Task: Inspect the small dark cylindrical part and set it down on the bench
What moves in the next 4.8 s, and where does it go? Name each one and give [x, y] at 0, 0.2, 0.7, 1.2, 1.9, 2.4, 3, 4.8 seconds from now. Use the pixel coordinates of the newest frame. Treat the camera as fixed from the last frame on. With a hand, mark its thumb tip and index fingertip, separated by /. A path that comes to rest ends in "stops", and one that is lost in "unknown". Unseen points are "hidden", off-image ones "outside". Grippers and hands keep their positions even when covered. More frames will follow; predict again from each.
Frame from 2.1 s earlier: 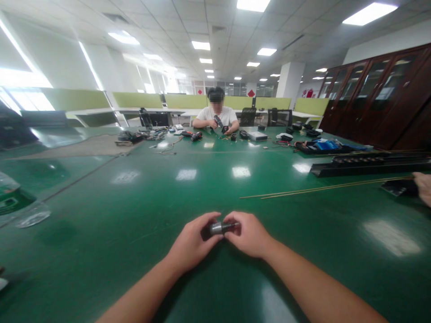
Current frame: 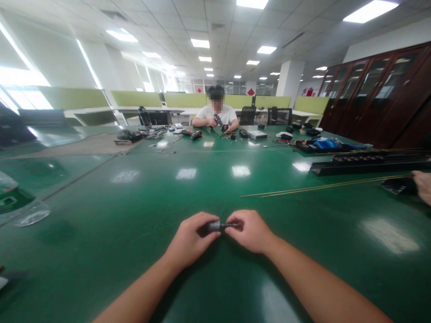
small dark cylindrical part with metal shaft: [216, 227] [217, 226] [216, 226] [216, 226] [215, 225] [214, 224] [210, 222] outside
left hand: [218, 231]/[220, 224] [217, 231]/[219, 223] [217, 231]/[220, 222] [216, 231]/[219, 221] [214, 230]/[217, 222] [213, 228]/[216, 219] [209, 226]/[209, 217] [193, 276]/[200, 254]
right hand: [228, 230]/[226, 228] [227, 230]/[226, 228] [228, 230]/[227, 229] [228, 230]/[227, 228] [228, 230]/[227, 228] [229, 228]/[227, 226] [229, 226]/[229, 225] [215, 261]/[218, 254]

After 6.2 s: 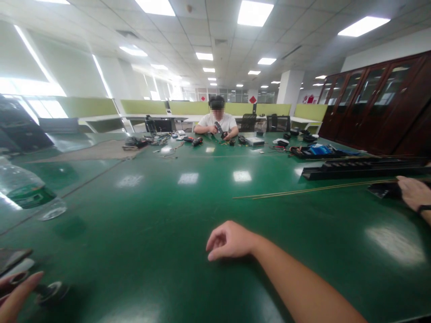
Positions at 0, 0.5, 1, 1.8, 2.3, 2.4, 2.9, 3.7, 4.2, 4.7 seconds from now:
small dark cylindrical part with metal shaft: [50, 292] hidden hidden [197, 228] [204, 229] [204, 228] [205, 229] [207, 233] stops
right hand: [207, 265]/[207, 253] [207, 266]/[207, 254] [208, 248]/[209, 240] [215, 240]/[213, 234] [212, 242]/[207, 231] [211, 243]/[207, 231] [213, 240]/[210, 228] [214, 239]/[212, 234] stops

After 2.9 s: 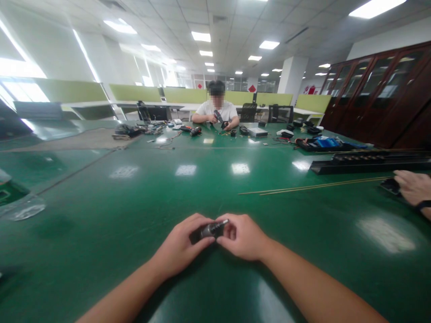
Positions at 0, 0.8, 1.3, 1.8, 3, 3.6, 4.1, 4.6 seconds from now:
right hand: [219, 242]/[215, 228] [220, 242]/[217, 236] [219, 241]/[218, 238] [219, 240]/[217, 238] [219, 242]/[218, 239] [220, 239]/[217, 236] [220, 237]/[218, 235] [220, 235]/[220, 233]

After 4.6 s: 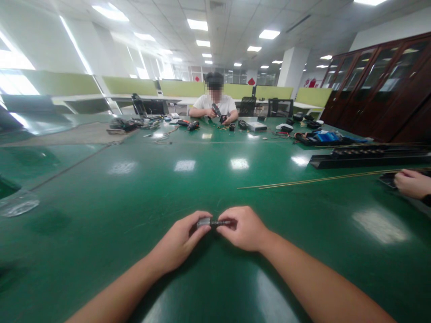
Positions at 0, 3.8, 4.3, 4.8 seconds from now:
small dark cylindrical part with metal shaft: [207, 223] [2, 319] hidden hidden
right hand: [219, 229]/[218, 228] [205, 267]/[210, 252] [206, 269]/[210, 253] [204, 261]/[210, 254]

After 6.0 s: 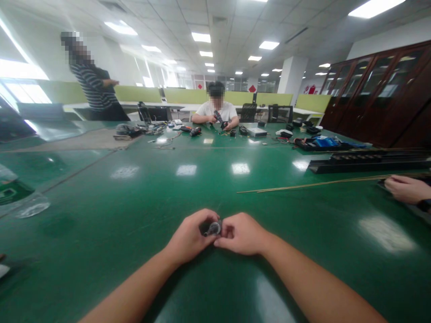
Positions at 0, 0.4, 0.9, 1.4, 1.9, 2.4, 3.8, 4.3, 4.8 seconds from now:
small dark cylindrical part with metal shaft: [213, 229] [212, 225] [214, 222] [216, 221] [217, 220] [215, 220] [193, 201] [189, 209] [178, 211]
left hand: [217, 233]/[218, 225] [217, 227]/[217, 222] [215, 226]/[218, 219] [218, 226]/[218, 211] [218, 225]/[218, 216] [217, 225]/[218, 216] [198, 202]/[199, 199] [203, 212]/[201, 204] [191, 214]/[190, 202]
right hand: [216, 245]/[226, 242] [219, 227]/[225, 238] [228, 206]/[224, 217] [223, 228]/[220, 221] [226, 223]/[221, 220] [226, 224]/[224, 220] [222, 233]/[222, 230] [221, 228]/[222, 227] [219, 235]/[219, 232]

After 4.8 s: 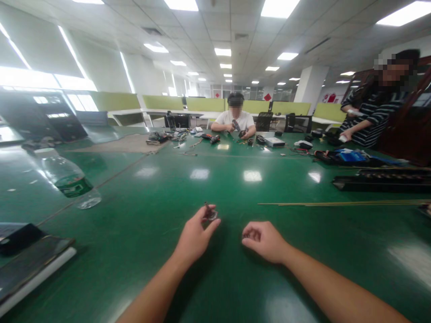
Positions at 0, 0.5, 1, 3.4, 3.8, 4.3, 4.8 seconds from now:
small dark cylindrical part with metal shaft: [211, 214] [173, 237] [102, 279] hidden [232, 221] [241, 225] [242, 226]
right hand: [244, 242]/[243, 239] [241, 243]/[240, 241] [241, 233]/[240, 235] [240, 242]/[238, 239] [251, 234]/[246, 222] [248, 238]/[244, 227] [249, 236]/[244, 228]

